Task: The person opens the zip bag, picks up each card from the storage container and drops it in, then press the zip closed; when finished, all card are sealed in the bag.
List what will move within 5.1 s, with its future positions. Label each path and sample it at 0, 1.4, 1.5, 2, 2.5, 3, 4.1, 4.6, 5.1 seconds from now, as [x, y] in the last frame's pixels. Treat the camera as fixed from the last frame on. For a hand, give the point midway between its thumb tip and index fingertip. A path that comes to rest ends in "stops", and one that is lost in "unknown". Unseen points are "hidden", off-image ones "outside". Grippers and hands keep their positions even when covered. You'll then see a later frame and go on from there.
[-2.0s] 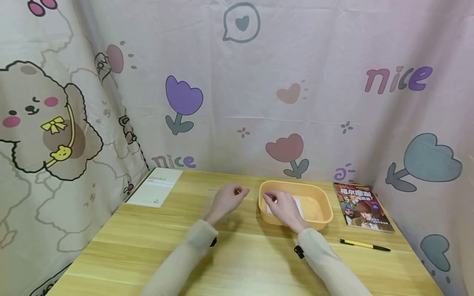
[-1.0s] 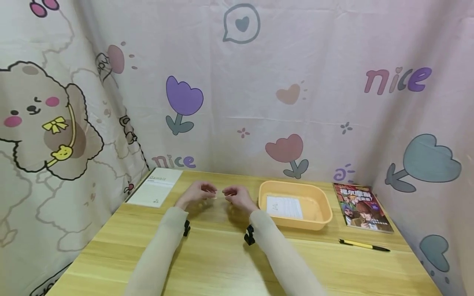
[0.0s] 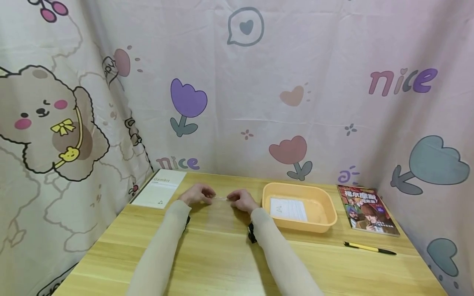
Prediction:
clear plastic zip bag: [219, 210] [219, 213] [219, 213] [226, 214] [236, 209] [244, 204] [252, 197] [254, 194] [251, 199]
left hand: [208, 201] [214, 190] [215, 188] [226, 190] [235, 187] [241, 190] [246, 190] [246, 189] [248, 186]
right hand: [223, 203] [227, 199] [227, 197] [235, 200] [241, 203] [244, 200] [245, 200] [247, 196] [247, 195]

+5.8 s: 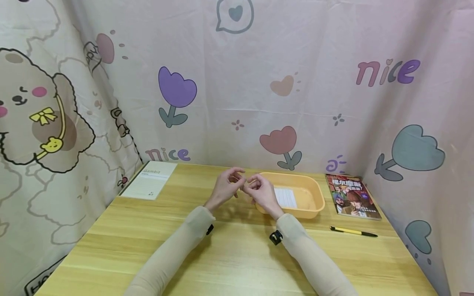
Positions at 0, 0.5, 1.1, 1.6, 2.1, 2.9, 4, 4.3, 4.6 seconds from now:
left hand: [241, 177] [237, 176] [231, 174] [230, 177] [227, 186] [231, 182] stops
right hand: [239, 187] [240, 191] [238, 197] [242, 194] [245, 190] [245, 185] [266, 185] [269, 189] [269, 192]

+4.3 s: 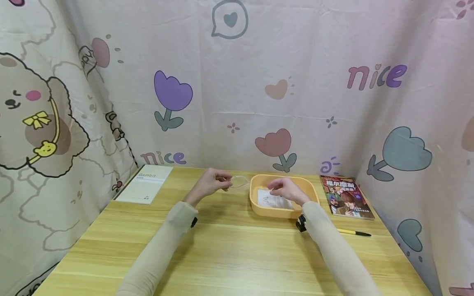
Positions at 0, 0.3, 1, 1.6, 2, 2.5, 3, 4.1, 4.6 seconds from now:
white paper card: [274, 199] [274, 199] [274, 199] [274, 199] [274, 199] [270, 199] [268, 195] [266, 182] [265, 175]
right hand: [265, 191] [265, 194] [267, 198] [266, 199] [267, 199] [266, 199] [268, 189] [272, 175] [271, 169]

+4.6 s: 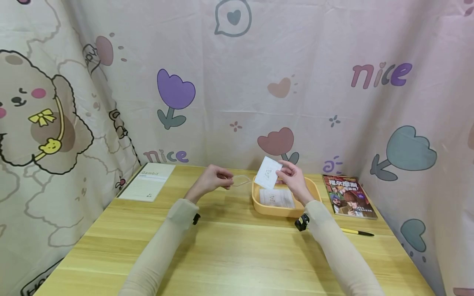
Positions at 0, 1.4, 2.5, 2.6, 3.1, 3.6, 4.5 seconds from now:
white paper card: [268, 173] [247, 161] [242, 171] [243, 171] [241, 179] [241, 182] [241, 183]
right hand: [273, 168] [253, 157] [246, 164] [246, 165] [243, 171] [247, 171] [267, 179]

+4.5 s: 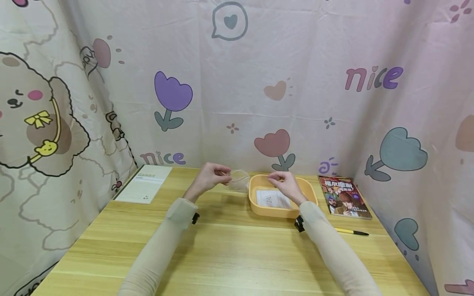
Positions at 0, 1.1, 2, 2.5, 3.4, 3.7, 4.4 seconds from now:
white paper card: [273, 199] [273, 199] [271, 197] [271, 195] [271, 185] [272, 181] [264, 166]
right hand: [264, 180] [268, 200] [268, 197] [269, 189] [273, 177] [273, 172] [269, 160]

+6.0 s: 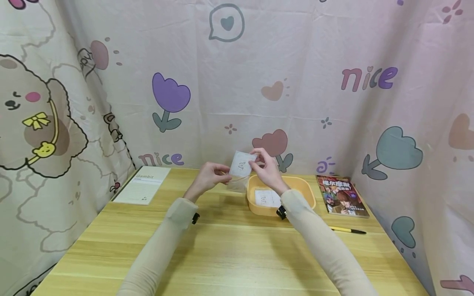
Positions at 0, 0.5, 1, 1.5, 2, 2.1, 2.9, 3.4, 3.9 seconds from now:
white paper card: [242, 165] [240, 170] [238, 177] [237, 180] [236, 183] stops
right hand: [245, 159] [242, 163] [240, 169] [240, 174] [239, 175] [239, 175] [249, 175] [256, 182] [261, 191]

